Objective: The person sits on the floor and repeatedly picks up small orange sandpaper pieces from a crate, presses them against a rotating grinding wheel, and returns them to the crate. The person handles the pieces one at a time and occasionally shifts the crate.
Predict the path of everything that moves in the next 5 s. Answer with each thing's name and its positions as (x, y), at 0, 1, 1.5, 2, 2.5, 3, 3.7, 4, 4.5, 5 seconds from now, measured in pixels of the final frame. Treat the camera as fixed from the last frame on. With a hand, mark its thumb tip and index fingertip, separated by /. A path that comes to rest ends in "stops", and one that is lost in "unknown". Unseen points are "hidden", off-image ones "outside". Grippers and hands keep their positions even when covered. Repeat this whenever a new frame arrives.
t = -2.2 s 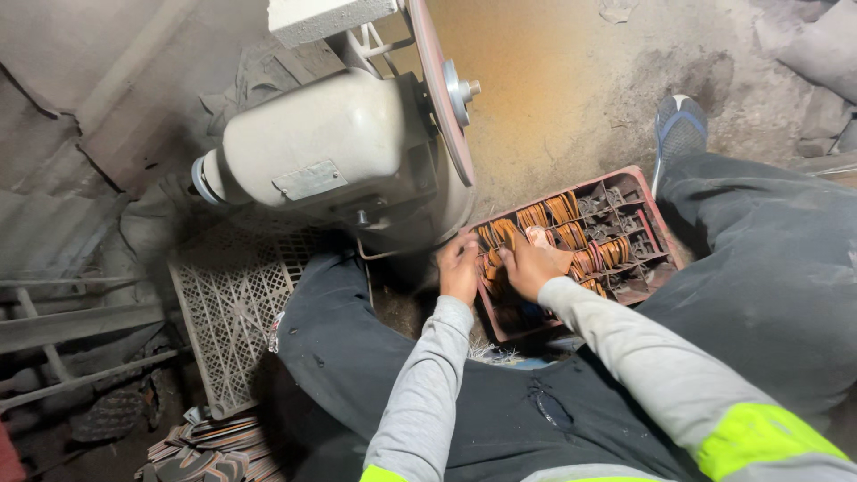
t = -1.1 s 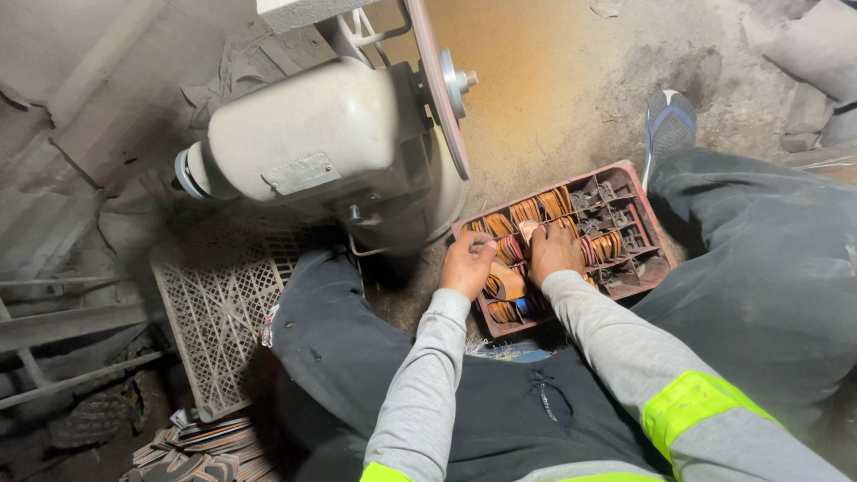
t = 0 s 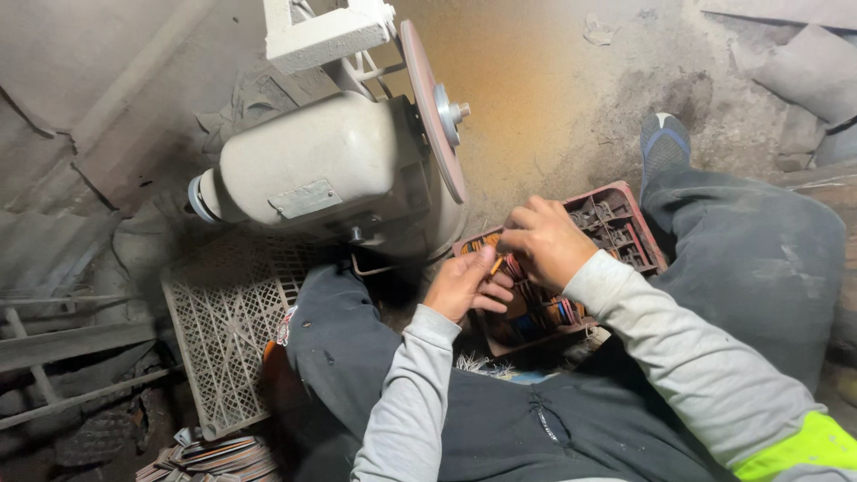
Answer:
curved orange flat piece: (497, 260) (483, 189) (472, 192) (474, 187) (493, 216) (467, 187) (468, 180) (478, 219) (500, 240) (469, 178)
left hand: (488, 252)/(503, 266) (493, 230)/(493, 211) (484, 230)/(488, 217) (484, 227)/(481, 213) (501, 254)/(498, 231) (477, 230)/(477, 215) (478, 219)/(484, 213) (494, 262)/(496, 248) (515, 266)/(483, 228) (479, 214)/(489, 207)
right hand: (522, 258)/(509, 247) (507, 212)/(481, 182) (499, 220)/(472, 186) (499, 218)/(478, 181) (522, 242)/(492, 211) (488, 217)/(467, 180) (486, 210)/(469, 171) (499, 250)/(477, 210) (518, 232)/(512, 211) (499, 202)/(472, 172)

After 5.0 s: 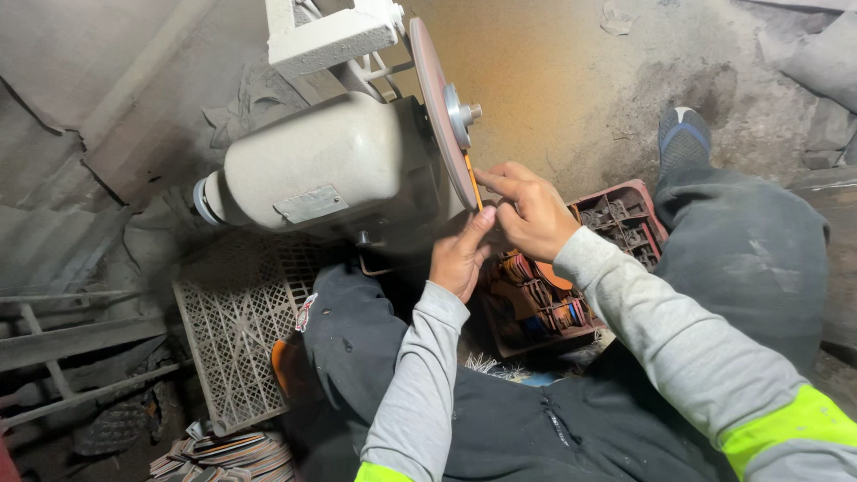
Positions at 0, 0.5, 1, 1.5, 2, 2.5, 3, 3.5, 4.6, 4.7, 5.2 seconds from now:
curved orange flat piece: (474, 183) (489, 229) (479, 194) (496, 214) (484, 229) (510, 208) (506, 208) (475, 182) (499, 226) (492, 214) (478, 209)
left hand: (485, 215)/(495, 208) (509, 255)/(507, 245) (487, 227)/(500, 214) (509, 245)/(507, 230) (502, 252)/(497, 230) (518, 258)/(496, 233) (514, 255)/(499, 234) (487, 217)/(494, 212) (504, 267)/(494, 255) (503, 248)/(507, 238) (492, 245)/(495, 229)
right hand: (505, 204)/(477, 173) (526, 236)/(495, 218) (501, 215)/(479, 184) (522, 229)/(500, 209) (511, 237)/(490, 216) (520, 227)/(529, 218) (510, 231)/(524, 221) (505, 204)/(480, 167) (519, 235)/(506, 205) (508, 229)/(489, 192) (504, 234)/(479, 190)

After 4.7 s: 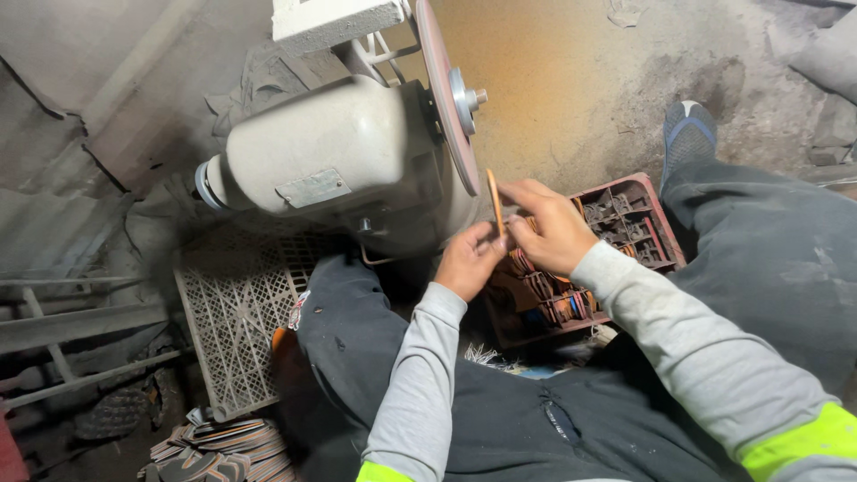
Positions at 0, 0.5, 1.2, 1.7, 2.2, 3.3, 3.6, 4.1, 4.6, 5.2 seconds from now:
curved orange flat piece: (497, 204) (482, 198) (502, 201) (478, 166) (507, 235) (514, 290) stops
curved orange flat piece: hidden hidden hidden hidden hidden (535, 241) (535, 240) (508, 206) (479, 170) (495, 201)
left hand: (508, 237)/(512, 228) (497, 235)/(500, 219) (514, 239)/(510, 238) (485, 203)/(495, 197) (498, 269)/(487, 250) (484, 264)/(470, 246) (490, 268)/(476, 250) (517, 247)/(499, 217) (490, 213)/(486, 212) (508, 237)/(492, 212)
right hand: (514, 218)/(495, 180) (509, 223)/(484, 178) (526, 219)/(503, 187) (503, 190)/(484, 150) (545, 228)/(524, 189) (536, 273)/(545, 246) (542, 267)/(544, 242) (513, 232)/(514, 200) (509, 191)/(482, 157) (526, 222)/(498, 191)

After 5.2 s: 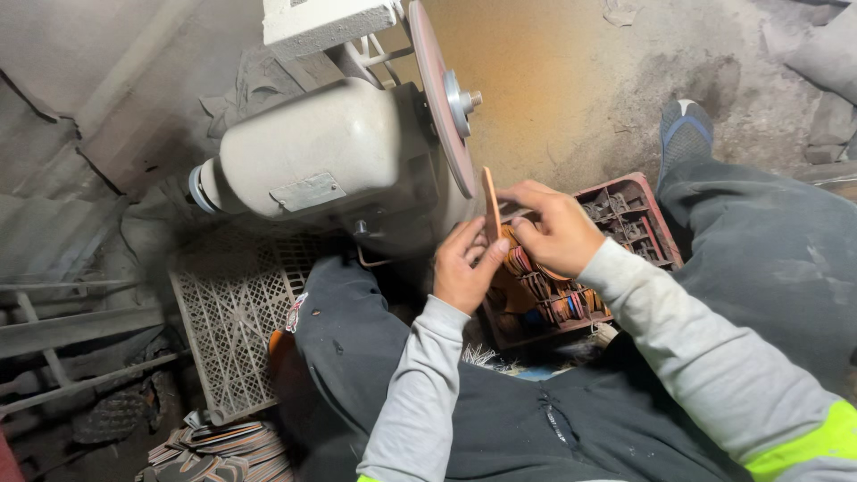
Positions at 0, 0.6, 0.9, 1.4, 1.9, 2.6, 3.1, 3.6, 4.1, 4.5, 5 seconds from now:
curved orange flat piece: (491, 205) (476, 197) (500, 224) (482, 195) (512, 226) (475, 170) (502, 214) (474, 173) (496, 202) (470, 174) (496, 208)
left hand: (505, 241)/(489, 215) (488, 241)/(490, 219) (508, 258)/(487, 230) (492, 241)/(491, 215) (511, 258)/(482, 265) (486, 204)/(493, 204) (500, 244)/(492, 231) (480, 212)/(483, 206) (506, 238)/(509, 227) (476, 209)/(486, 201) (498, 241)/(499, 230)
right hand: (523, 226)/(495, 195) (503, 226)/(474, 186) (527, 243)/(501, 211) (505, 227)/(480, 179) (530, 234)/(516, 202) (510, 189)/(477, 159) (535, 217)/(504, 203) (502, 196)/(477, 163) (525, 220)/(502, 203) (497, 198)/(468, 155) (527, 221)/(506, 204)

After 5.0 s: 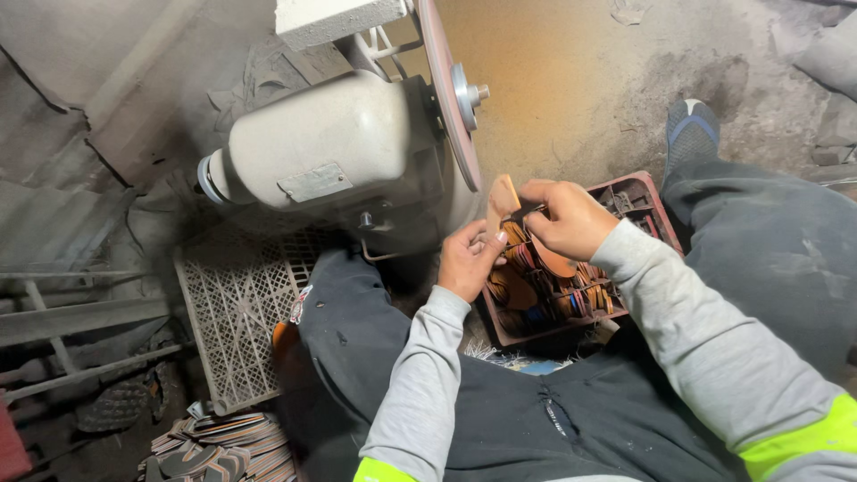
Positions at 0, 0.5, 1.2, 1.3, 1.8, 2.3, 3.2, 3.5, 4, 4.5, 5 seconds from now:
curved orange flat piece: (501, 204) (479, 164) (493, 200) (489, 185) (499, 237) (501, 278) (514, 290) stops
curved orange flat piece: hidden hidden hidden hidden hidden (535, 241) (533, 242) (515, 252) (489, 189) (479, 190) (478, 172)
left hand: (502, 237)/(503, 227) (483, 202)/(493, 193) (502, 232)/(495, 207) (497, 222)/(496, 205) (482, 259)/(476, 234) (476, 262)/(471, 236) (487, 267)/(481, 241) (509, 260)/(502, 231) (505, 227)/(510, 211) (496, 230)/(503, 222) (489, 210)/(495, 197)
right hand: (532, 217)/(511, 200) (503, 193)/(480, 152) (525, 218)/(498, 195) (516, 206)/(493, 176) (527, 213)/(519, 220) (519, 283)/(524, 281) (539, 269)/(544, 245) (538, 250)/(532, 232) (507, 211)/(495, 173) (511, 212)/(484, 176) (502, 200)/(480, 156)

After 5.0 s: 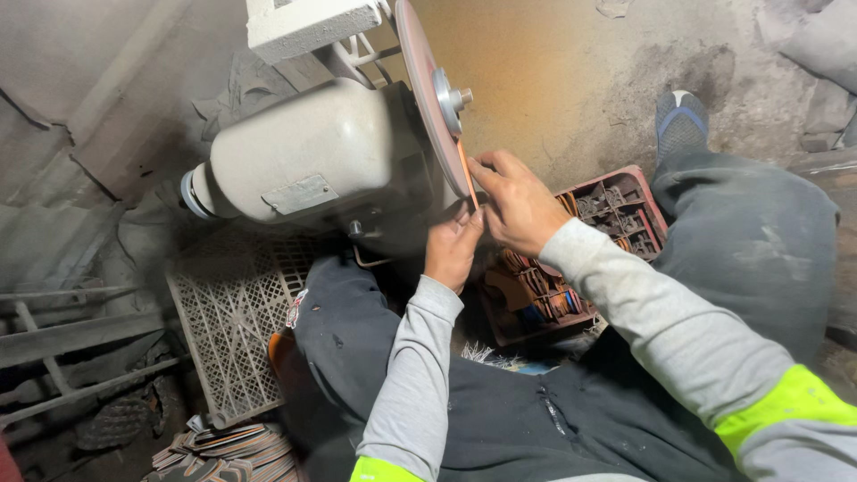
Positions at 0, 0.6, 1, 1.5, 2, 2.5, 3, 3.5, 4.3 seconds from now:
curved orange flat piece: (467, 175) (490, 203) (462, 169) (495, 224) (498, 205) (466, 173) (474, 191) (483, 224) (467, 172)
left hand: (481, 213)/(487, 200) (498, 243)/(495, 225) (472, 204)/(472, 189) (534, 272)/(521, 263) (517, 244)/(503, 216) (476, 213)/(482, 199) (489, 225)/(491, 201) (502, 252)/(482, 227) (477, 208)/(483, 192)
right hand: (492, 202)/(468, 160) (517, 229)/(499, 210) (476, 195)/(460, 143) (516, 236)/(515, 220) (506, 193)/(497, 180) (497, 198)/(467, 161) (501, 208)/(475, 179) (521, 239)/(494, 222) (494, 193)/(465, 154)

